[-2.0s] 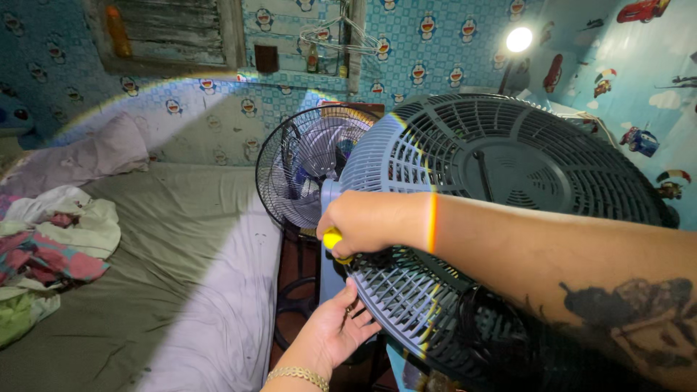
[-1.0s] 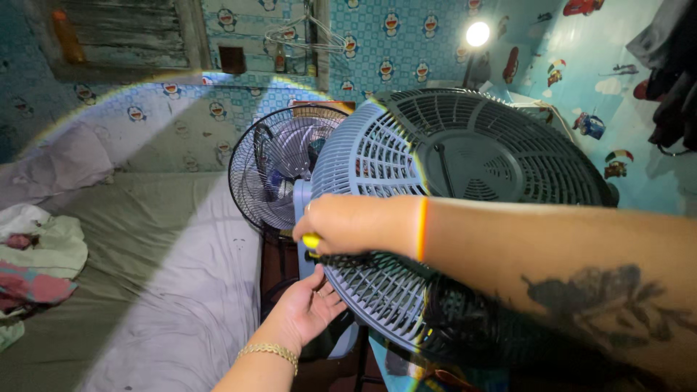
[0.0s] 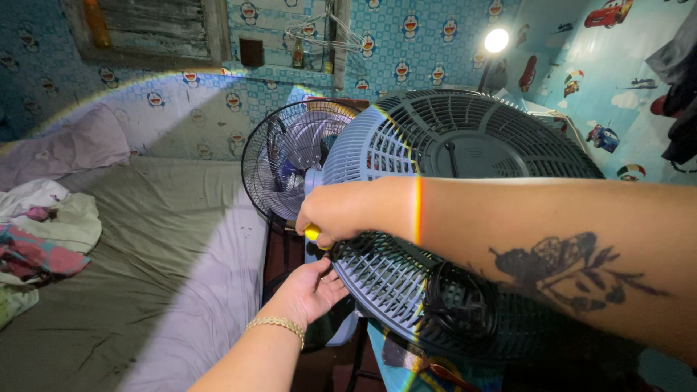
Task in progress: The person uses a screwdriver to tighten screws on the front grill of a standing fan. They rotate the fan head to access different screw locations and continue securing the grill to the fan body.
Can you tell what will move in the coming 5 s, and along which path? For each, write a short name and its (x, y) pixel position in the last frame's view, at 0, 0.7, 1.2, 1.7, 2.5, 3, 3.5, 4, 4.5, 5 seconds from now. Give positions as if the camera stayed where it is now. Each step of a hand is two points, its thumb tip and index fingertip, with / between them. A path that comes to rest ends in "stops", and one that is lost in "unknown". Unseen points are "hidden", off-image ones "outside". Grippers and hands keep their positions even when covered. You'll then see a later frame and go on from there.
stubby yellow and blue screwdriver: (317, 237) (320, 235) (320, 237) (326, 242) (318, 235) (324, 249) (321, 252) (319, 256) (316, 239) hidden
left hand: (327, 258)/(343, 257) (324, 254)/(342, 256) (322, 254)/(343, 258) (323, 255)/(343, 256) (322, 251)/(344, 253) (325, 250)/(343, 252) (324, 245)/(349, 245) stops
right hand: (326, 248)/(304, 232) (330, 247)/(304, 235) (331, 248)/(303, 237) (338, 247)/(307, 250) (327, 242)/(316, 229) (336, 250)/(309, 254) (311, 244)/(310, 225) (333, 258)/(311, 254) (326, 242)/(325, 231) (313, 250)/(305, 244)

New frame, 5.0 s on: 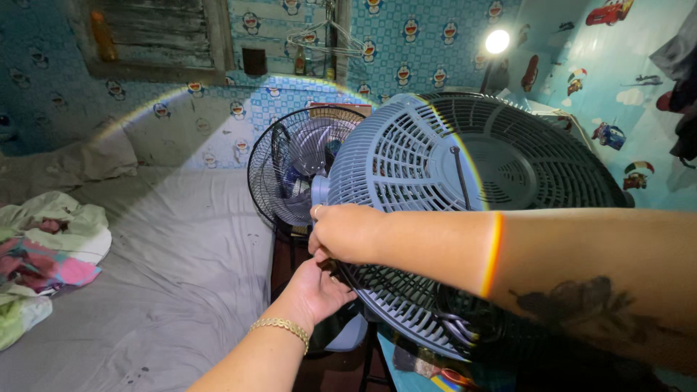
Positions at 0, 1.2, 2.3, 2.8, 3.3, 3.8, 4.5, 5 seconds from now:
left hand: (332, 250)/(354, 247) (337, 251)/(360, 251) (333, 265)/(333, 252) (334, 261)/(335, 259) (331, 263)/(336, 262) (333, 267)/(338, 263) (336, 263)/(340, 261) (335, 257)/(340, 259)
right hand: (321, 254)/(313, 248) (340, 246)/(322, 246) (329, 249)/(319, 252) (346, 244)/(315, 243) (342, 249)/(337, 237) (338, 249)/(316, 256) (337, 247)/(324, 249) (347, 242)/(321, 248)

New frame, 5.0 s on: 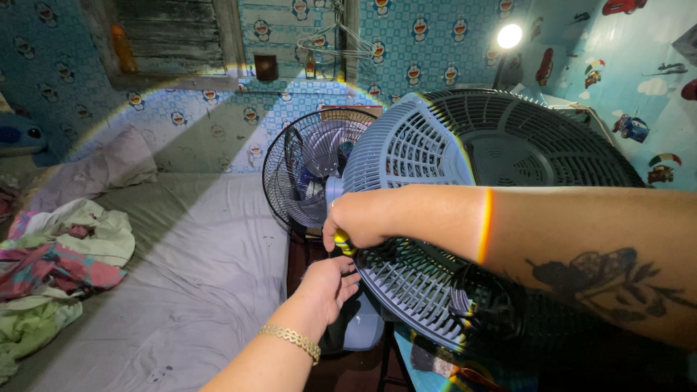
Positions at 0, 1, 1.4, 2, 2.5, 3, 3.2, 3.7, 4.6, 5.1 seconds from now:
right hand: (357, 243)/(332, 249) (346, 248)/(325, 248) (357, 241)/(330, 245) (356, 239)/(332, 232) (348, 239)/(326, 230) (348, 251)/(340, 245) (352, 247)/(338, 250) (348, 257)/(339, 246) (352, 254)/(338, 252) (357, 252)/(333, 246)

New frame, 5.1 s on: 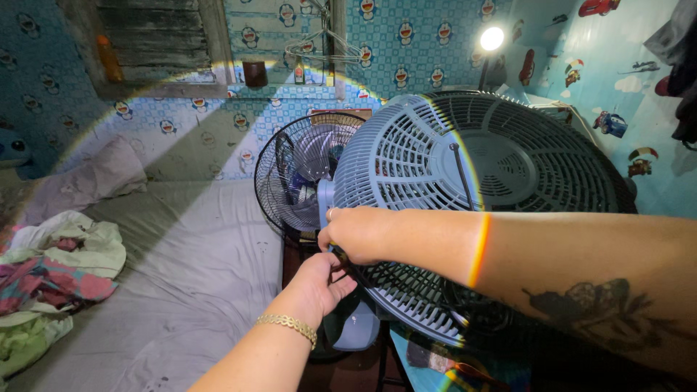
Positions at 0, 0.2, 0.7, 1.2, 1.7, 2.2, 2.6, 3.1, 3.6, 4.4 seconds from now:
stubby yellow and blue screwdriver: (338, 253) (338, 254) (340, 245) (340, 242) (340, 249) (339, 241) (342, 226) (456, 240) (632, 375) outside
left hand: (339, 260)/(342, 255) (340, 260)/(343, 256) (342, 261)/(346, 260) (342, 262)/(346, 263) (341, 263)/(344, 259) (345, 257)/(347, 257) (340, 243)/(342, 244) (395, 243)/(388, 237) (551, 362)/(536, 351) (483, 370)/(475, 369)
right hand: (351, 254)/(327, 250) (341, 253)/(333, 255) (359, 245)/(328, 250) (348, 251)/(342, 239) (341, 247)/(320, 245) (346, 242)/(321, 241) (348, 228)/(329, 217) (473, 258)/(466, 222) outside/(647, 372) outside

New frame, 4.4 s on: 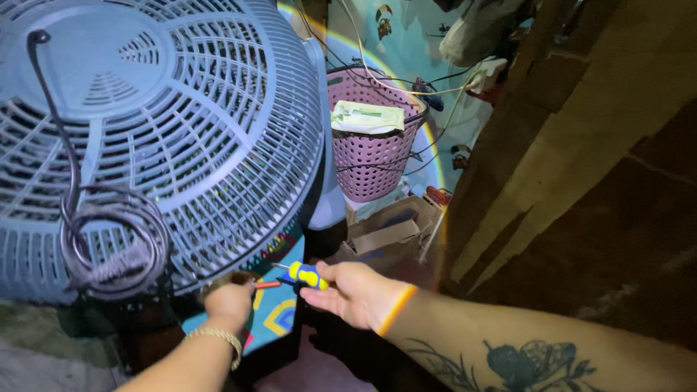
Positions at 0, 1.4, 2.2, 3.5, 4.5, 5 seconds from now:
stubby yellow and blue screwdriver: (306, 275) (364, 249) (350, 31) outside outside outside
left hand: (254, 281)/(250, 284) (341, 227)/(339, 223) outside outside outside/(203, 8) outside/(204, 9)
right hand: (323, 267)/(315, 273) (376, 243)/(363, 250) (368, 20)/(361, 29) outside outside outside

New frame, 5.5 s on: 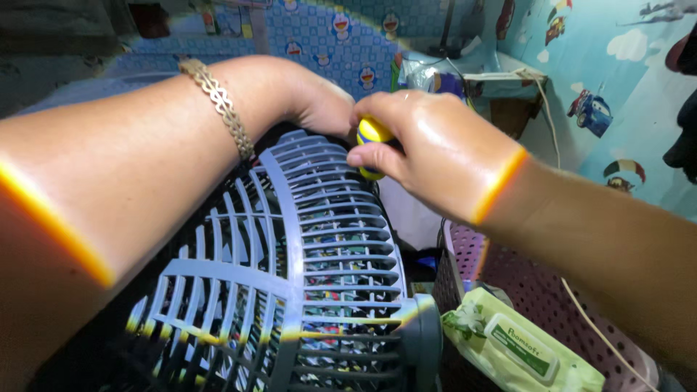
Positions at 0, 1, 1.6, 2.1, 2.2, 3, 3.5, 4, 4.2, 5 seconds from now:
stubby yellow and blue screwdriver: (371, 147) (375, 145) (376, 153) (383, 161) (381, 164) (370, 149) (373, 160) (379, 147) (383, 147) (375, 150)
left hand: (364, 154)/(360, 153) (356, 134)/(331, 139) (350, 148)/(329, 144) (351, 144)/(333, 148) (349, 145)/(331, 150) (343, 145)/(332, 146) (345, 143)/(328, 146) (349, 144)/(334, 142) (345, 151)/(349, 159) (341, 147)/(336, 153)
right hand: (350, 160)/(357, 126) (378, 164)/(351, 116) (376, 166)/(359, 141) (391, 184)/(346, 159) (402, 173)/(353, 161) (383, 163)/(358, 123) (391, 172)/(352, 155) (382, 150)/(352, 125) (386, 157)/(370, 113) (369, 155)/(359, 109)

